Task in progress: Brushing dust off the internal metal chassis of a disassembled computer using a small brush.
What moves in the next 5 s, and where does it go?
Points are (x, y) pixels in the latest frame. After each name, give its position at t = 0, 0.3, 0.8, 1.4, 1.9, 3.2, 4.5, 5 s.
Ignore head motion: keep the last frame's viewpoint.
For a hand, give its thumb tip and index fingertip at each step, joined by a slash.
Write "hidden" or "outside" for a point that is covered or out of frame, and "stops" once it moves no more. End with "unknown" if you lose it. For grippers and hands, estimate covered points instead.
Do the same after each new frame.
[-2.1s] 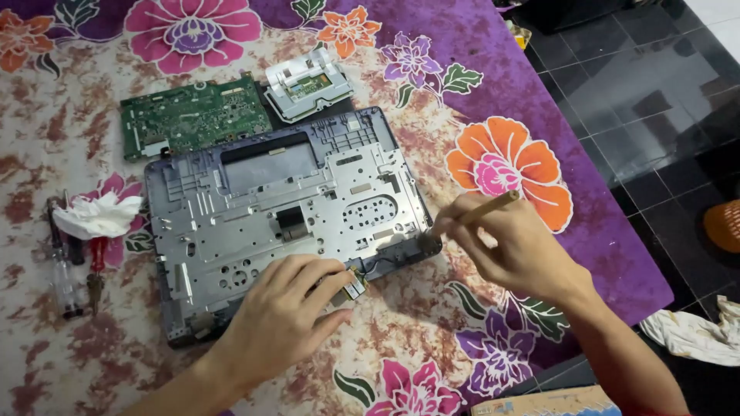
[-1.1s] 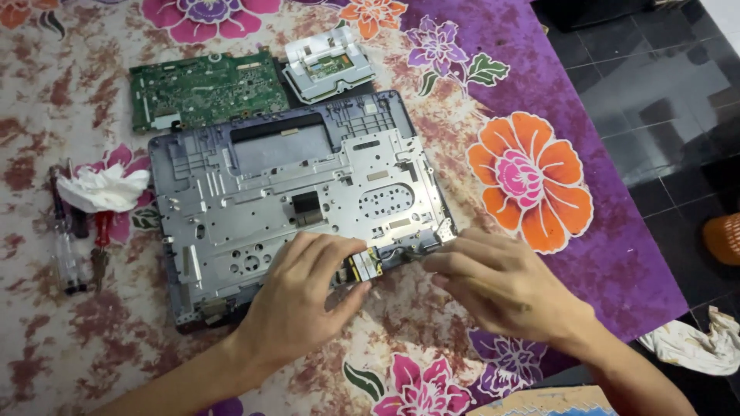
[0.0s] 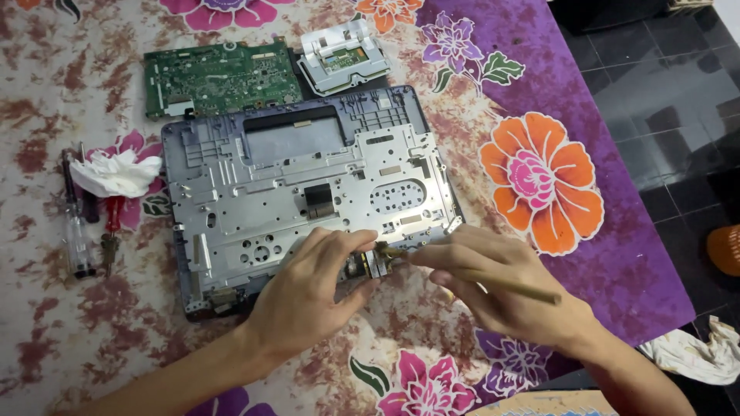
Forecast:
small wooden-handled brush: (472, 275) (472, 270) (479, 260) (475, 270) (465, 277) (468, 268) (474, 268) (479, 267)
right hand: (436, 276)/(415, 256) (432, 272)/(416, 266) (440, 262)/(414, 257) (434, 272)/(413, 268) (425, 282)/(406, 276) (435, 273)/(425, 283) (440, 269)/(425, 262) (440, 268)/(426, 264)

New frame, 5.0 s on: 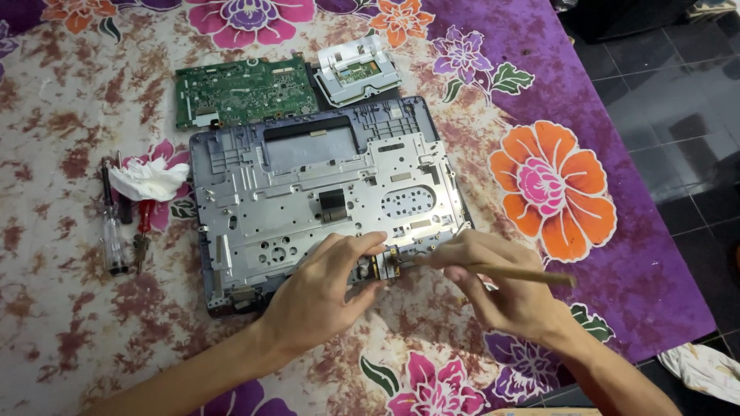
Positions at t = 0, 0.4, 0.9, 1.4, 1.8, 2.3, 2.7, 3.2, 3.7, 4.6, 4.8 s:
small wooden-handled brush: (486, 269) (472, 277) (472, 277) (470, 277) (462, 281) (486, 272) (481, 278) (480, 274) (473, 279) (470, 274) (480, 272)
right hand: (448, 269)/(434, 266) (441, 280)/(428, 282) (437, 280)/(418, 273) (435, 278)/(419, 277) (433, 282)/(416, 281) (451, 273)/(438, 268) (450, 275)/(432, 268) (450, 272)/(438, 269) (440, 281)/(428, 280) (441, 278)/(429, 280) (446, 274)/(432, 263)

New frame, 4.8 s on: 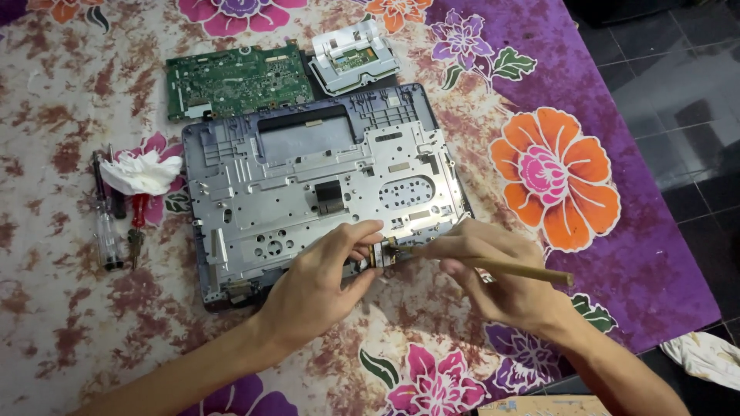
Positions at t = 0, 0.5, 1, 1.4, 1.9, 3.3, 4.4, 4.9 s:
small wooden-handled brush: (480, 263) (470, 270) (463, 273) (465, 274) (463, 272) (475, 264) (482, 243) (476, 256)
right hand: (445, 266)/(430, 255) (435, 274)/(419, 274) (430, 276)/(412, 273) (434, 278)/(417, 275) (433, 276)/(418, 279) (443, 261)/(427, 259) (446, 246)/(433, 242) (438, 255)/(433, 247)

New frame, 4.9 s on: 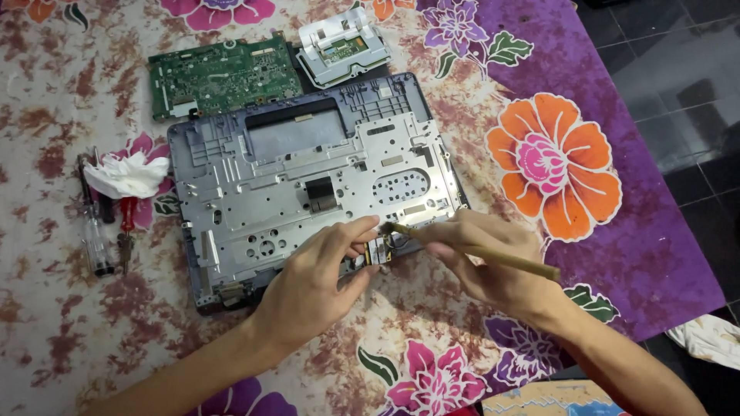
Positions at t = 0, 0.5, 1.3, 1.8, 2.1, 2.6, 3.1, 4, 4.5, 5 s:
small wooden-handled brush: (472, 251) (470, 249) (475, 222) (472, 202) (474, 203) (474, 204) (468, 211) (461, 217) (476, 209) (463, 224)
right hand: (433, 251)/(427, 242) (432, 252)/(424, 254) (445, 225)/(424, 229) (446, 209)/(429, 220) (446, 210)/(430, 221) (447, 213)/(430, 226) (444, 219)/(426, 239) (440, 227)/(423, 241) (448, 218)/(425, 231) (434, 236)/(417, 243)

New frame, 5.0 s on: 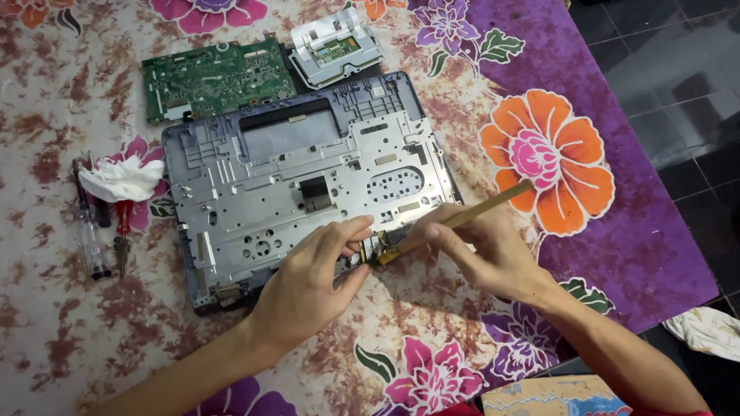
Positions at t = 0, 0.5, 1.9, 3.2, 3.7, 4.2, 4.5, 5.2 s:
small wooden-handled brush: (456, 221) (460, 215) (460, 218) (458, 284) (453, 268) (452, 250) (453, 252) (460, 257)
right hand: (427, 233)/(411, 240) (428, 223)/(405, 233) (428, 229)/(410, 225) (422, 273)/(418, 270) (422, 267)/(415, 265) (417, 256)/(410, 250) (413, 255)/(409, 248) (418, 259)/(411, 255)

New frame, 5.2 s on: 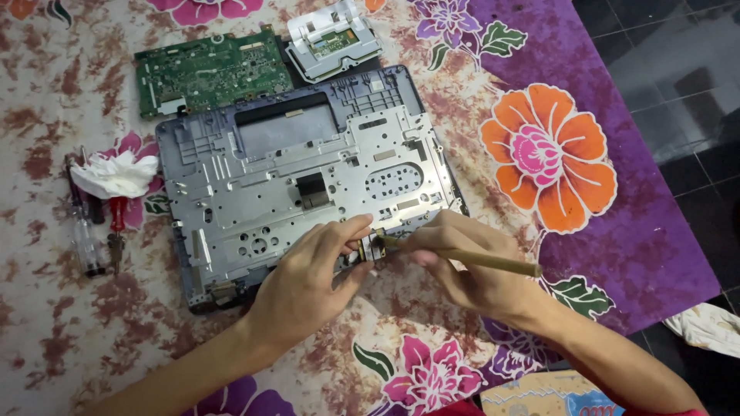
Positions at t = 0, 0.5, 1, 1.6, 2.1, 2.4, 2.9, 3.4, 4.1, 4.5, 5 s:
small wooden-handled brush: (459, 255) (452, 248) (460, 245) (463, 236) (467, 241) (463, 255) (467, 276) (453, 279) (471, 274) (466, 248) (471, 257)
right hand: (417, 257)/(410, 253) (420, 255)/(421, 264) (421, 247)/(413, 247) (427, 240)/(411, 236) (428, 242)/(413, 238) (427, 255)/(421, 260) (431, 277)/(424, 277) (425, 273)/(424, 277) (435, 268)/(424, 266) (426, 250)/(416, 248) (431, 259)/(418, 257)

